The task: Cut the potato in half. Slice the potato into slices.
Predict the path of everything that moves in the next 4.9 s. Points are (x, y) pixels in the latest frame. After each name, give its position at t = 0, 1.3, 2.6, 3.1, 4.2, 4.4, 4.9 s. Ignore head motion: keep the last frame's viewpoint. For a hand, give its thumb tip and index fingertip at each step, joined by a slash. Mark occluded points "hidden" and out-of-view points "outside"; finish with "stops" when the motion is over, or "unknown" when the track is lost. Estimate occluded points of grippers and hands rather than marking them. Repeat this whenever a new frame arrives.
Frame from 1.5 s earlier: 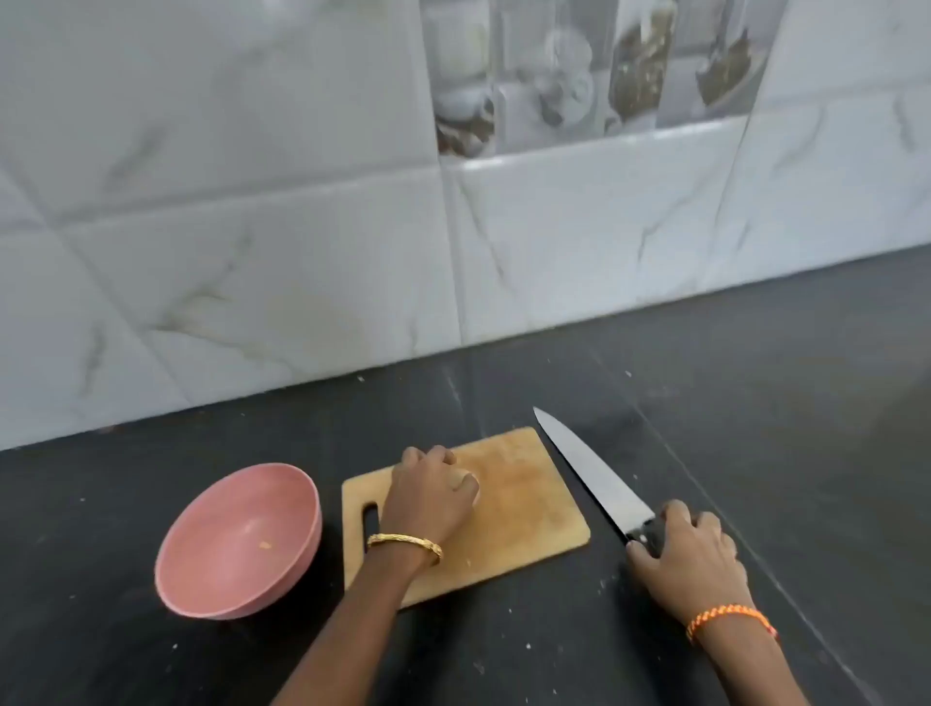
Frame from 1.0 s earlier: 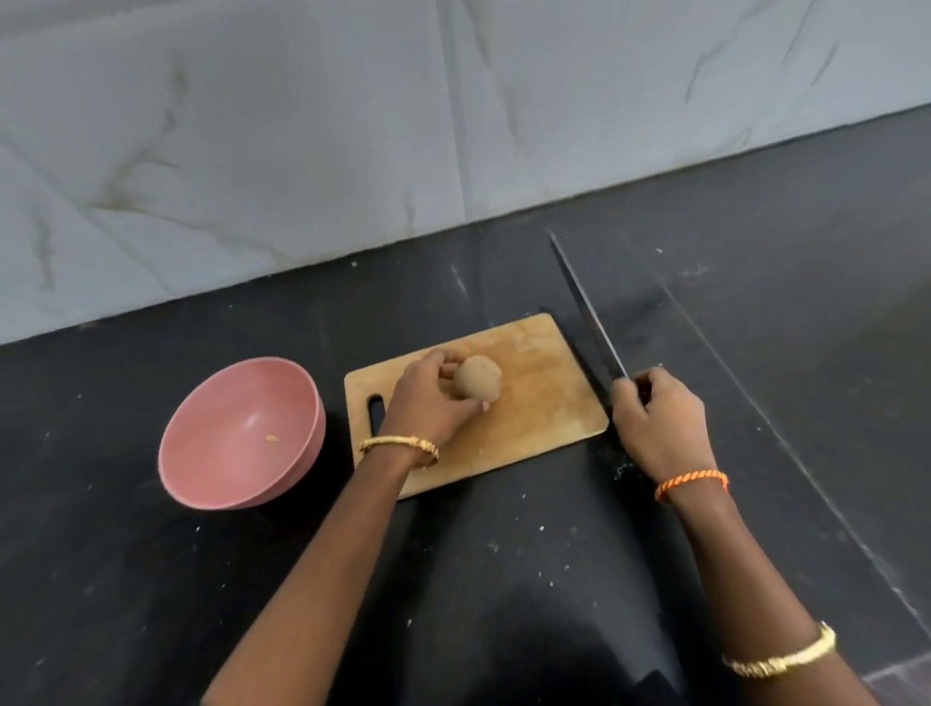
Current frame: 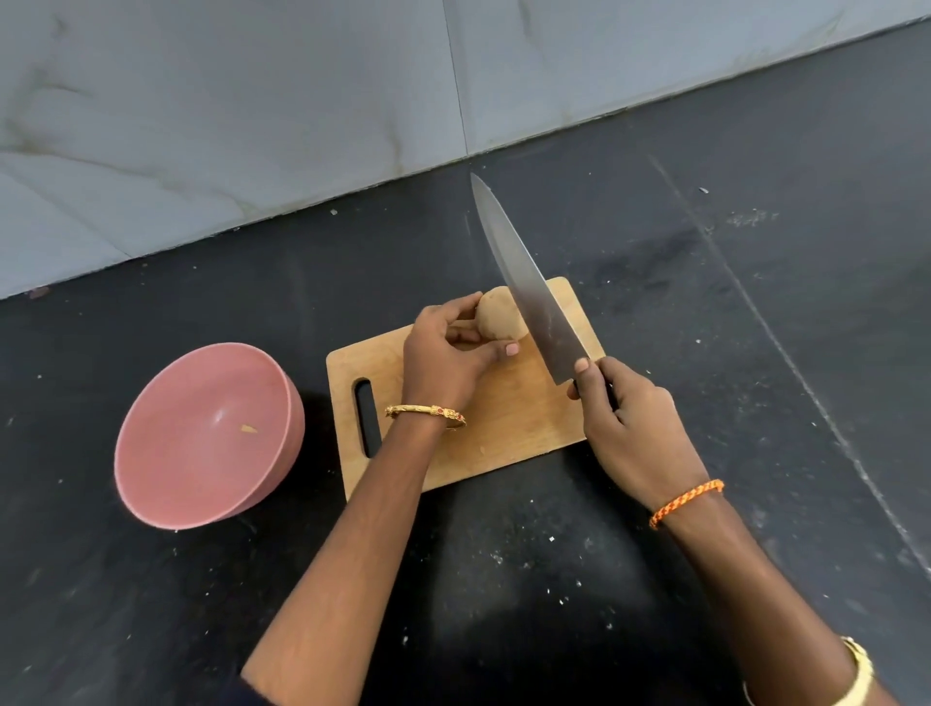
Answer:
chef's knife with black handle: (545, 322) (517, 345) (552, 267) (483, 255) (566, 278) (574, 293) (544, 336)
potato: (500, 314) (492, 342) (517, 330) (479, 343) (498, 349) (497, 363) (510, 357)
round potato half: hidden hidden (479, 346) (370, 357) (371, 366) stops
left hand: (519, 345)/(481, 290) (510, 366)/(479, 314) (518, 375)/(473, 316) (399, 375)/(326, 317) (531, 368)/(491, 323) (524, 387)/(491, 328) (521, 379)/(514, 312)
right hand: (581, 355)/(572, 396) (537, 382)/(546, 415) (548, 334)/(576, 342) (460, 345)/(492, 305) (546, 324)/(557, 325) (557, 330)/(567, 336) (564, 362)/(570, 402)

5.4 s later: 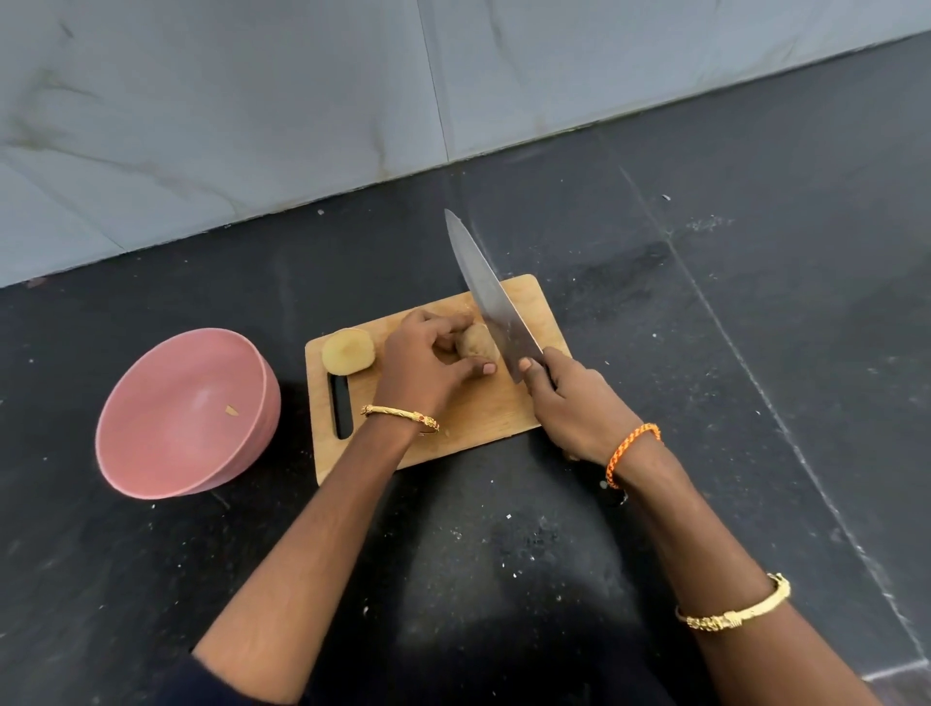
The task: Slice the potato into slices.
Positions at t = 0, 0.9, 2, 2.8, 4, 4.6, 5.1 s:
chef's knife with black handle: (508, 326) (523, 379) (549, 423) (491, 357) (487, 375) (505, 403) (482, 372)
potato: (477, 344) (472, 354) (471, 357) (467, 355) stops
left hand: (495, 362)/(470, 308) (494, 371)/(462, 319) (491, 372)/(459, 323) (486, 375)/(459, 328) (482, 377)/(458, 332) (479, 380)/(452, 336) (474, 378)/(450, 340)
right hand: (521, 355)/(521, 384) (537, 406)/(546, 436) (571, 449)/(571, 481) (511, 383)/(514, 417) (504, 407)/(511, 436) (531, 442)/(536, 478) (505, 404)/(512, 433)

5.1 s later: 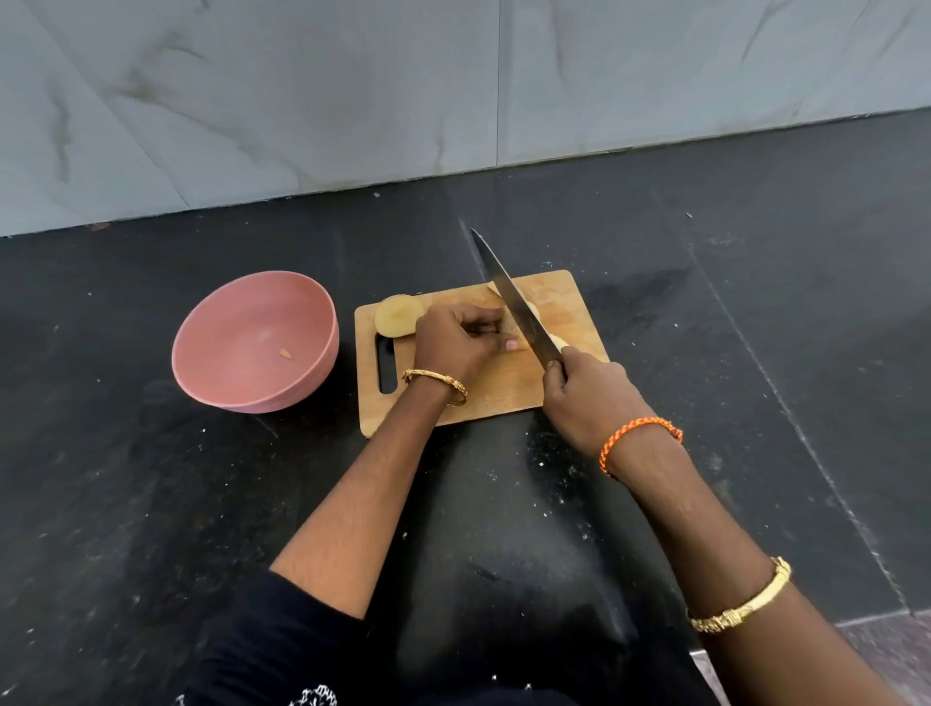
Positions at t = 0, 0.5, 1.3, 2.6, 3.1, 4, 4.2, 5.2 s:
chef's knife with black handle: (532, 329) (563, 393) (563, 368) (565, 309) (544, 340) (550, 365) (522, 348) (558, 392)
potato: (509, 325) (508, 326) (506, 326) (478, 330) (499, 346) stops
left hand: (517, 342)/(496, 309) (513, 342)/(496, 310) (517, 342)/(495, 311) (487, 335)/(478, 332) (506, 357)/(488, 316) (508, 363)/(487, 330) stops
right hand: (550, 358)/(553, 386) (581, 425)/(588, 462) (584, 396)/(585, 428) (579, 339)/(577, 371) (563, 367)/(559, 400) (568, 394)/(573, 437) (540, 368)/(545, 406) (580, 424)/(586, 467)

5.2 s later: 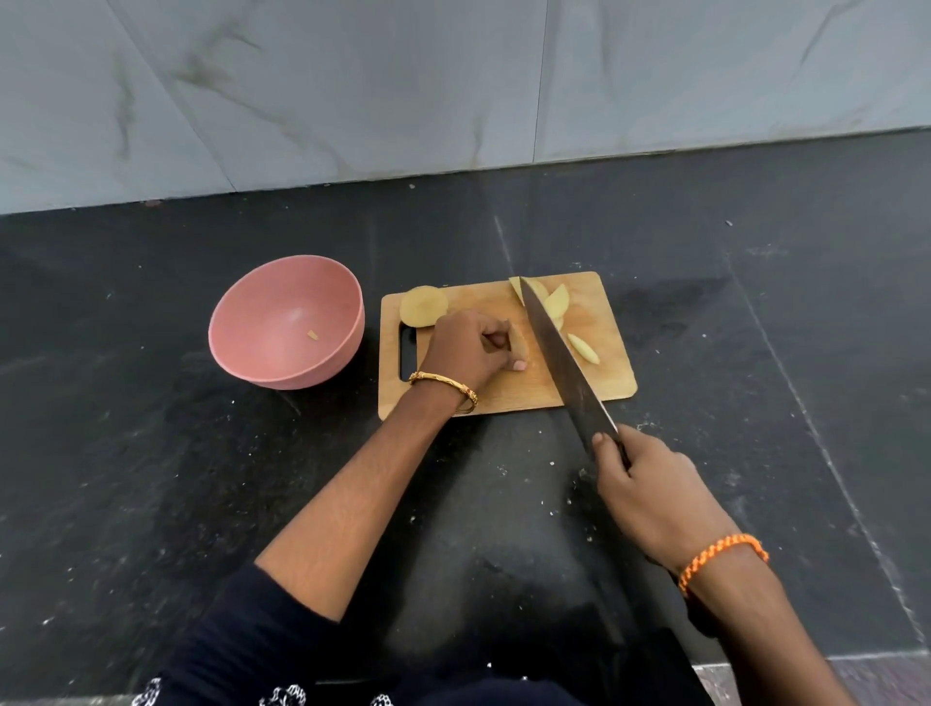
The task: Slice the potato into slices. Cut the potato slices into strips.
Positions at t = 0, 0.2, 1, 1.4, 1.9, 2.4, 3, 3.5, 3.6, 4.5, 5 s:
chef's knife with black handle: (575, 393) (555, 355) (547, 386) (562, 362) (539, 350) (563, 362) (605, 356) (595, 352) (595, 354) (604, 269) (579, 218)
potato: (516, 342) (518, 340) (515, 340) (517, 342) (517, 345) (518, 338) (520, 331) (519, 290) (523, 287) (524, 312) (522, 318)
left hand: (526, 359)/(507, 323) (528, 361)/(508, 325) (518, 356)/(505, 322) (528, 363)/(506, 328) (526, 363)/(507, 339) (524, 362)/(510, 341) (538, 345)/(512, 322) (539, 302)/(523, 310) (545, 295)/(528, 303) (537, 310)/(532, 289) (526, 324)/(519, 297)
right hand: (594, 427)/(596, 470) (570, 385)/(570, 422) (561, 419)/(561, 452) (585, 396)/(586, 441) (554, 377)/(554, 409) (581, 393)/(579, 431) (620, 393)/(609, 430) (611, 383)/(596, 409) (611, 385)/(596, 409) (579, 313)/(592, 318) (545, 287)/(575, 268)

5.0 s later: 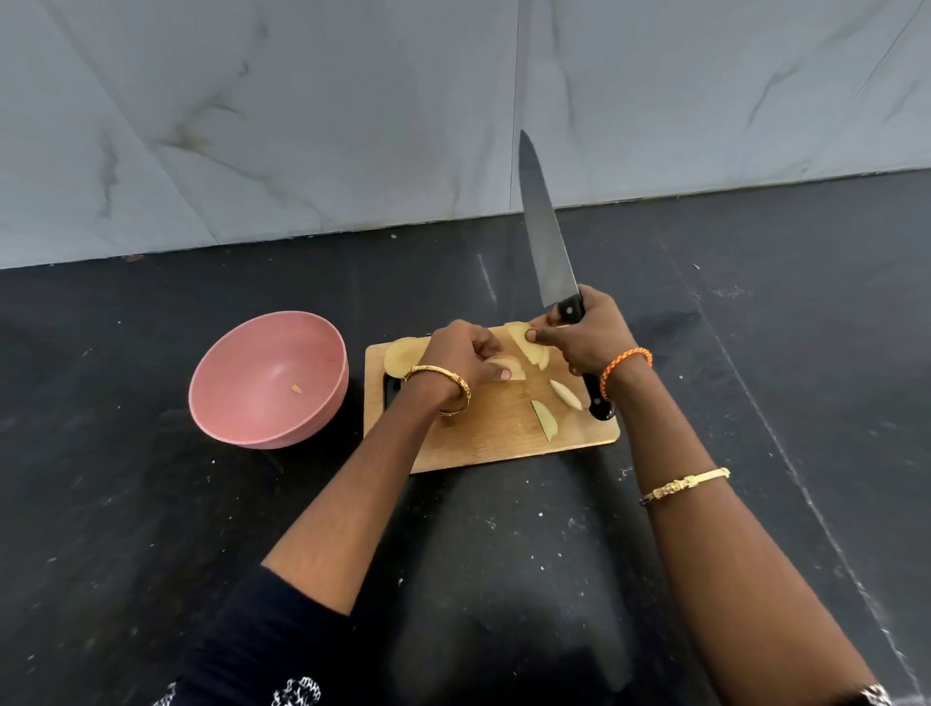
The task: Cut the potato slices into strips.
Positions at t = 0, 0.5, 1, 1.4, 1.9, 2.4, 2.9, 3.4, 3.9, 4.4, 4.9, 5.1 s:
chef's knife with black handle: (554, 271) (487, 311) (527, 328) (580, 319) (573, 346) (517, 334) (547, 372) (486, 357) (550, 351) (543, 388) stops
narrow potato slice: (566, 395) (566, 395) (569, 398) (571, 401) (564, 383) (511, 378) hidden hidden hidden hidden hidden hidden
half-moon potato slice: (545, 419) (545, 419) (545, 419) (545, 419) (545, 419) (545, 419) (539, 416) (500, 387) hidden hidden hidden hidden
wide potato slice: (527, 342) (494, 362) hidden hidden hidden hidden hidden hidden hidden hidden hidden hidden
left hand: (509, 372)/(501, 345) (480, 367)/(494, 351) (499, 391)/(484, 348) (501, 384)/(481, 342) (500, 379)/(492, 347) (499, 370)/(492, 348) (504, 378)/(492, 347) (489, 381)/(492, 362) (503, 379)/(498, 345) (513, 378)/(496, 335) (513, 390)/(497, 342) (509, 390)/(495, 342)
right hand: (526, 336)/(553, 318) (501, 369)/(508, 348) (532, 380)/(547, 369) (567, 375)/(583, 361) (568, 391)/(581, 381) (518, 383)/(536, 369) (544, 421)/(562, 412) (518, 387)/(526, 378) (548, 377)/(564, 404) (555, 411)/(552, 450) (567, 407)/(563, 443) (560, 412)/(558, 449)

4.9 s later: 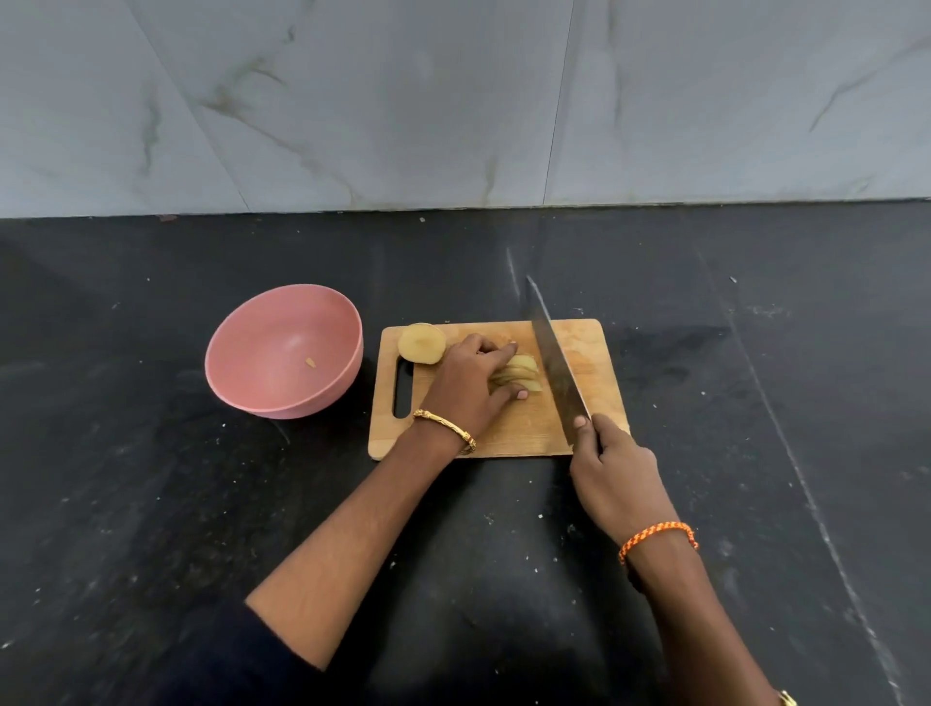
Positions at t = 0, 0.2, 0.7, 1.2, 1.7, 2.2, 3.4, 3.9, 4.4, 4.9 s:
chef's knife with black handle: (564, 390) (558, 388) (551, 386) (548, 413) (548, 394) (540, 403) (525, 402) (552, 450) (531, 403) (518, 401)
left hand: (526, 388)/(515, 337) (522, 387)/(513, 336) (520, 380)/(514, 339) (516, 371)/(509, 337) (512, 377)/(511, 341) (508, 378)/(511, 347) (498, 380)/(507, 346) (495, 375)/(497, 350) (501, 376)/(493, 352) (492, 372)/(491, 353)
right hand: (579, 411)/(571, 447) (572, 415)/(565, 452) (560, 416)/(552, 445) (556, 446)/(555, 474) (558, 420)/(556, 462) (549, 431)/(546, 462) (533, 435)/(537, 461) (566, 486)/(561, 528) (539, 434)/(535, 465) (528, 425)/(525, 456)

